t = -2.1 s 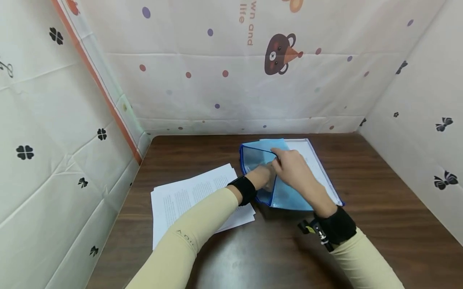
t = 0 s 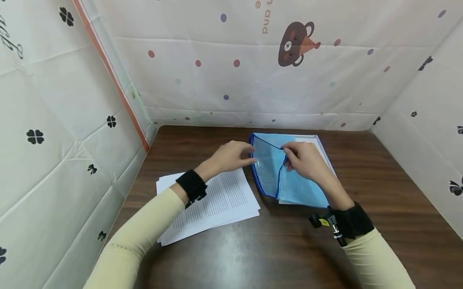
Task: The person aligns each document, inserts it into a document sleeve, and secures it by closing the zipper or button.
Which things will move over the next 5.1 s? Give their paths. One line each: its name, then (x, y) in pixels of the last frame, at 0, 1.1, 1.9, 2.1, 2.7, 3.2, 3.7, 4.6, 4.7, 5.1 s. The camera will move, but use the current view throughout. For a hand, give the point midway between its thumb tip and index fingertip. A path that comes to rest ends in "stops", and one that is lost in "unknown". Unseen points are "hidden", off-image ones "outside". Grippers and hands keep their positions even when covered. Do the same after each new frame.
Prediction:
blue zippered document pouch: (292, 171) (292, 171) (292, 171) (292, 172) (293, 172) (297, 173) (297, 173) (297, 178) stops
white printed document: (208, 202) (208, 200) (206, 182) (204, 179) (203, 170) (207, 161) (218, 167) (235, 168) (239, 169) (245, 173)
left hand: (256, 156) (207, 174) (202, 155) (198, 151) (189, 151) (189, 149) (202, 157) (218, 158) (219, 159) (223, 163)
right hand: (284, 151) (283, 152) (283, 154) (283, 154) (286, 150) (292, 148) (290, 150) (280, 161) (279, 163) (278, 164)

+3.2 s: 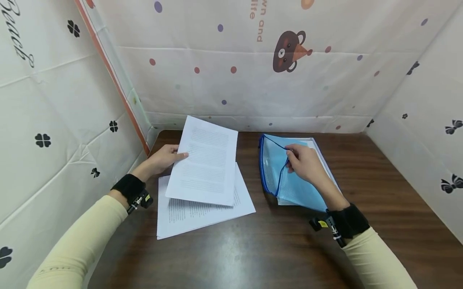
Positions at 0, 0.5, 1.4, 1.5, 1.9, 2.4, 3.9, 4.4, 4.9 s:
blue zippered document pouch: (293, 173) (293, 174) (293, 179) (294, 179) (295, 180) (293, 179) (278, 178) (274, 178) (272, 180)
white printed document: (205, 162) (216, 167) (233, 168) (237, 168) (241, 172) (245, 172) (253, 175) (262, 177) hidden
left hand: (189, 153) (201, 160) (217, 160) (218, 162) (222, 165) (226, 166) (240, 167) (250, 168) (252, 171)
right hand: (288, 150) (286, 151) (276, 162) (276, 164) (274, 165) (272, 163) (254, 164) (250, 165) (246, 166)

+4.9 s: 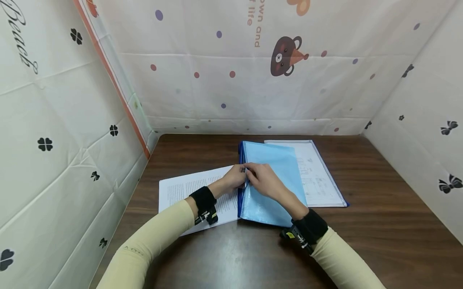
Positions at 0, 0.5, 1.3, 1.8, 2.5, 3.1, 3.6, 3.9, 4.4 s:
blue zippered document pouch: (271, 182) (272, 182) (272, 182) (272, 183) (275, 183) (281, 182) stops
white printed document: (204, 201) (204, 201) (203, 202) (197, 203) (197, 183) (203, 157) (205, 161) (206, 163) (211, 178)
left hand: (251, 173) (250, 172) (206, 176) (200, 178) (190, 167) (186, 154) (189, 158) (191, 159) (197, 170)
right hand: (245, 169) (250, 166) (250, 164) (252, 164) (255, 162) (265, 162) stops

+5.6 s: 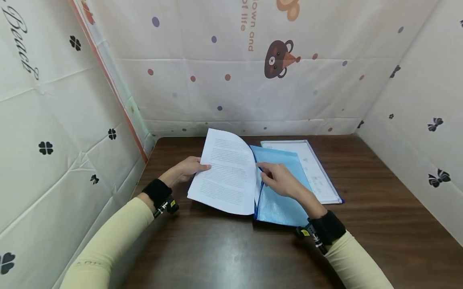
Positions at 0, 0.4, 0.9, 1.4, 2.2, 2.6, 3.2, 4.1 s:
left hand: (212, 167) (214, 170) (216, 172) (213, 175) (213, 180) stops

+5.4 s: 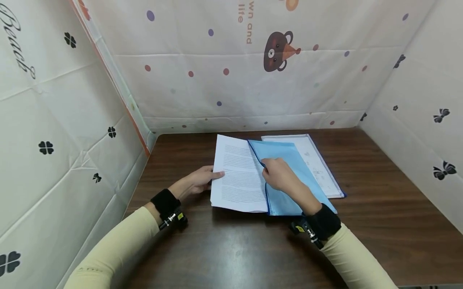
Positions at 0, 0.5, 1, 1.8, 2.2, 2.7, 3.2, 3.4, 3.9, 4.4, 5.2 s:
blue zippered document pouch: (288, 177) (281, 180) (280, 183) (285, 178) (288, 181) (286, 181) (283, 183) (282, 183) (277, 186) stops
white printed document: (242, 175) (249, 178) (251, 180) (258, 176) (261, 179) (262, 179) (260, 180) (260, 181) (262, 184) hidden hidden
left hand: (227, 173) (236, 176) (239, 179) (249, 174) (252, 177) (253, 176) (252, 177) (253, 178) (255, 180) (255, 183) (241, 162)
right hand: (264, 170) (259, 168) (258, 171) (261, 165) (264, 169) (261, 168) (257, 169) (256, 170) (251, 172) (248, 175) (256, 170)

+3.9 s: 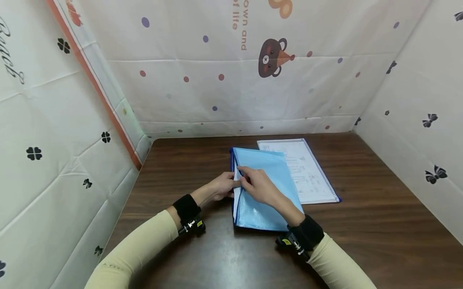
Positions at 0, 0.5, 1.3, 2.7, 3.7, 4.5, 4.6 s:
blue zippered document pouch: (264, 189) (265, 190) (266, 190) (281, 188) (273, 173) stops
left hand: (245, 182) (245, 185) (233, 163) (241, 169) (253, 188) (248, 195) (249, 193)
right hand: (239, 174) (237, 176) (244, 172) (247, 184) (256, 193) (250, 192) (250, 192)

